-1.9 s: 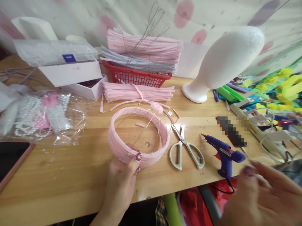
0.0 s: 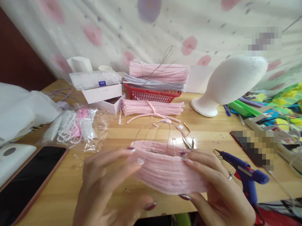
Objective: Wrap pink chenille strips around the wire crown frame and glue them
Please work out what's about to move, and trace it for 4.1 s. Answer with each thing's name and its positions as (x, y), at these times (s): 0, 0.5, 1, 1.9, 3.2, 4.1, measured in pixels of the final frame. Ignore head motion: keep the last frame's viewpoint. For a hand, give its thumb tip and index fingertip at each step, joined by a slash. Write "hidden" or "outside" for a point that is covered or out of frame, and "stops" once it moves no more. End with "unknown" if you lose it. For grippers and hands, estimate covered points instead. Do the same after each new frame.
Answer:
pink chenille wire crown: (166, 164) (169, 179) (170, 180) (164, 163) (172, 167) (168, 142)
left hand: (143, 188)/(133, 167) (176, 209)/(165, 179) (181, 207)/(165, 176) unknown
right hand: (183, 186)/(185, 162) (189, 212)/(187, 180) (191, 213)/(186, 180) (176, 189)/(178, 167) (174, 190)/(172, 189) (174, 162)/(169, 159)

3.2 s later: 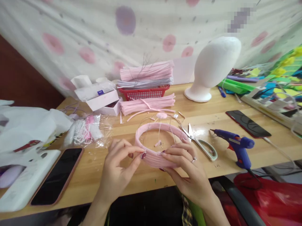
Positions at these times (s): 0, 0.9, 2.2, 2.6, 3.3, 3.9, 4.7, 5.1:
pink chenille wire crown: (161, 143) (159, 127) (158, 129) (158, 129) (158, 130) (157, 129) (158, 128) (172, 116)
left hand: (138, 152)/(143, 153) (146, 130)/(151, 132) (145, 142)/(147, 142) (145, 143)/(146, 144) (146, 145)/(147, 145) (140, 140)/(148, 138) (150, 149)/(151, 160) (125, 140)/(128, 145)
right hand: (167, 161)/(162, 158) (167, 142)/(160, 139) (164, 148)/(157, 148) (163, 147)/(155, 149) (162, 148)/(155, 149) (163, 147)/(156, 147) (168, 143)/(163, 136) (181, 128)/(188, 113)

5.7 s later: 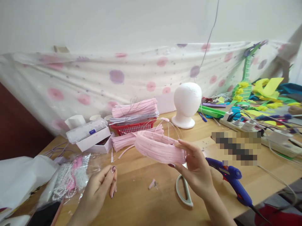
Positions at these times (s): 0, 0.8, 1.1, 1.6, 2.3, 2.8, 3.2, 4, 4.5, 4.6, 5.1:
pink chenille wire crown: (160, 146) (154, 153) (152, 155) (151, 158) (148, 160) (146, 163) (146, 163) (145, 167) stops
left hand: (116, 167)/(114, 186) (134, 177)/(128, 184) (133, 177)/(138, 176) (135, 178)/(136, 181) (146, 176)/(135, 152) (142, 176)/(135, 160) (142, 177)/(135, 162) (146, 183)/(141, 171) (144, 184)/(141, 169) (145, 184)/(142, 169) (149, 190)/(133, 168)
right hand: (174, 161)/(179, 142) (166, 166)/(164, 153) (165, 168)/(161, 156) (163, 169)/(157, 158) (163, 171)/(156, 159) (167, 174)/(158, 162) (167, 175)/(158, 162) (162, 178)/(155, 166) (161, 179)/(154, 166) (162, 178)/(154, 167) (164, 177)/(155, 166)

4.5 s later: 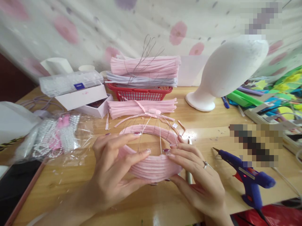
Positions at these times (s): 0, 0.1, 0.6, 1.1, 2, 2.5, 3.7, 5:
pink chenille wire crown: (150, 153) (150, 152) (150, 151) (151, 151) (156, 142) (158, 145) (157, 158) (142, 176)
left hand: (147, 174)/(145, 154) (147, 175)/(146, 154) (153, 183)/(133, 150) (153, 188)/(132, 152) (113, 141)/(125, 133) (132, 166)/(130, 135) (117, 150)/(131, 140) (111, 189)/(127, 172)
right hand: (170, 171)/(167, 158) (170, 170)/(166, 158) (173, 169)/(168, 157) (173, 168)/(168, 157) (173, 161)/(175, 149) (188, 158)/(190, 144) unknown

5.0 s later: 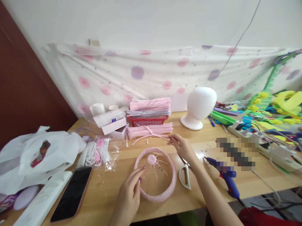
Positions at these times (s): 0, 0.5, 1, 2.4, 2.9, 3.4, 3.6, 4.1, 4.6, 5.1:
pink chenille wire crown: (155, 174) (149, 177) (138, 156) stops
single pink chenille strip: (150, 136) (161, 122) (175, 105) (141, 209) (135, 210) (128, 212) (142, 206) (139, 199) (123, 202) (131, 194)
left hand: (138, 180)/(147, 169) (129, 179)/(135, 165) (137, 172)/(142, 163) (135, 189)/(142, 183) unknown

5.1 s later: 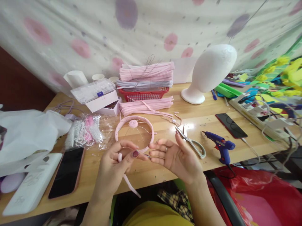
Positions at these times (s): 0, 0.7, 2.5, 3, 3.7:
single pink chenille strip: (128, 182) (147, 199) (128, 170) (133, 184) (123, 176)
left hand: (137, 149)/(135, 151) (165, 169)/(151, 136) (145, 166)/(142, 153) (152, 178)/(152, 180) (113, 166)/(119, 180)
right hand: (176, 132)/(159, 144) (154, 213)/(149, 166) (208, 127)/(208, 153) unknown

